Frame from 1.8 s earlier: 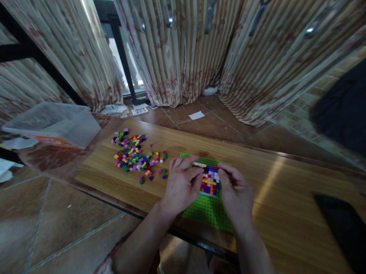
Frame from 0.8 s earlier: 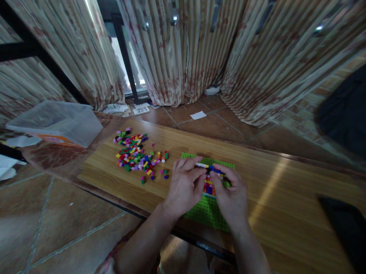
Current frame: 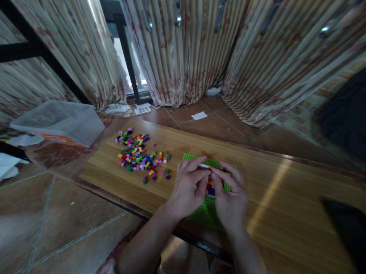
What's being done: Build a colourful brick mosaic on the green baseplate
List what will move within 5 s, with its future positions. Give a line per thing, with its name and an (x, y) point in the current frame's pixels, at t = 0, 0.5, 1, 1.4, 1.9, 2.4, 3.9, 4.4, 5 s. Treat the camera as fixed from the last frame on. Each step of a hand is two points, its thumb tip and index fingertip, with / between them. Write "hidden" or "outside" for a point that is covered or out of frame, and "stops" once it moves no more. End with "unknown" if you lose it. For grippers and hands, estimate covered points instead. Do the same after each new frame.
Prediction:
left hand: (206, 177)/(215, 176) (205, 177)/(213, 175) (206, 179)/(215, 175) (204, 177)/(212, 175) (151, 153)/(156, 150) (140, 148)/(144, 147) (205, 174)/(212, 170) (207, 174)/(214, 174) (198, 175)/(205, 171)
right hand: (216, 175)/(210, 170) (221, 174)/(218, 167) (213, 169)/(214, 162) (212, 169)/(212, 162) (213, 169)/(216, 164) (224, 171)/(223, 168) (227, 172)/(222, 170) stops

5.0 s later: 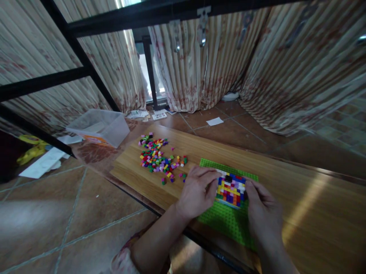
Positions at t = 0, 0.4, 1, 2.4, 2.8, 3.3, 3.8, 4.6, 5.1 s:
magenta brick: hidden hidden hidden (231, 182) (227, 182) (213, 169) (212, 170) (217, 175) (228, 184)
yellow brick: hidden hidden hidden (226, 183) (222, 182) (209, 172) (208, 172) (213, 176) (223, 185)
left hand: (217, 180)/(224, 177) (177, 161)/(182, 159) (175, 167)/(180, 164) (234, 189)/(233, 177) (232, 187)/(231, 177) (217, 173)/(216, 169) (215, 173)/(215, 170) (222, 179)/(220, 174) (231, 190)/(231, 177)
right hand: (247, 181)/(242, 179) (247, 181)/(242, 182) (246, 181)/(241, 182) (232, 189)/(231, 184) (239, 187)/(239, 183) (240, 184)/(237, 182) (235, 185)/(234, 184) (235, 184)/(237, 182) (229, 187)/(226, 184)

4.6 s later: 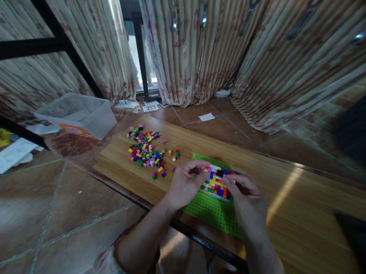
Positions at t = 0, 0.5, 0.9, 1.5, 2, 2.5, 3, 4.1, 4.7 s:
magenta brick: (209, 169) (219, 179) hidden hidden hidden hidden hidden hidden hidden
yellow brick: (205, 170) (215, 179) (205, 167) (203, 167) (204, 168) (214, 172) (214, 178) (202, 165) (205, 168)
left hand: (214, 173)/(212, 168) (222, 184)/(223, 172) (210, 171)/(210, 162) (207, 170)/(207, 162) (209, 171)/(209, 163) (219, 178)/(217, 165) (220, 181)/(218, 172) (206, 169)/(205, 162) (209, 172)/(208, 165)
right hand: (225, 178)/(227, 176) (220, 181)/(218, 179) (234, 177)/(233, 174) (222, 177)/(221, 177) (222, 178)/(221, 178) (219, 178)/(217, 174) (223, 178)/(221, 179) (219, 176)/(218, 177) (220, 177)/(218, 177)

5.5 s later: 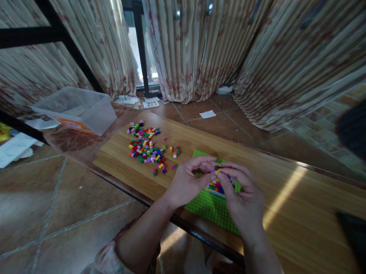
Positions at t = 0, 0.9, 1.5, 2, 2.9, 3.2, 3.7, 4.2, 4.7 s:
lavender brick: (213, 173) (200, 164) hidden hidden (201, 164) (207, 164) (212, 169) (213, 170) (216, 169)
left hand: (220, 177)/(218, 162) (203, 167)/(206, 161) (203, 175)/(218, 169) (203, 176)/(219, 169) (204, 164)/(205, 159) (213, 167)/(212, 158) (212, 171)/(218, 164) (211, 172)/(220, 168) (215, 173)/(220, 169)
right hand: (220, 175)/(218, 173) (223, 169)/(222, 169) (218, 169)/(219, 167) (221, 167)/(221, 165) unknown

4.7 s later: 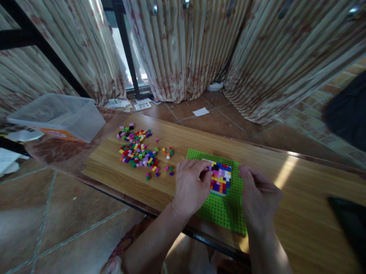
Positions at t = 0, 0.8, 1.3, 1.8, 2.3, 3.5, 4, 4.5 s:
left hand: (209, 172)/(213, 167) (205, 172)/(214, 161) (205, 174)/(214, 157) (205, 174)/(213, 158) (207, 175)/(214, 160) (170, 171)/(174, 173) (200, 164)/(205, 165) (209, 164)/(212, 165)
right hand: (242, 167)/(239, 168) (218, 178)/(213, 164) (212, 176)/(211, 164) (214, 185)/(212, 173) (214, 180)/(212, 172) (239, 176)/(234, 175) (239, 176)/(234, 175) (242, 177)/(237, 175)

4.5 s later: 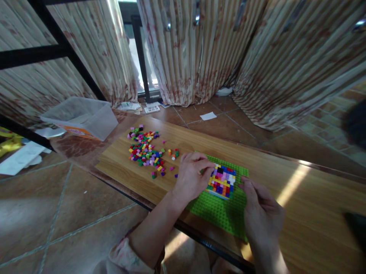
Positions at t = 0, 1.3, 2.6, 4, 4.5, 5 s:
left hand: (213, 167)/(216, 168) (204, 167)/(211, 165) (196, 163)/(199, 166) (208, 165)/(214, 169) (181, 153)/(186, 152) (167, 154)/(173, 153)
right hand: (246, 182)/(242, 180) (238, 182)/(234, 180) stops

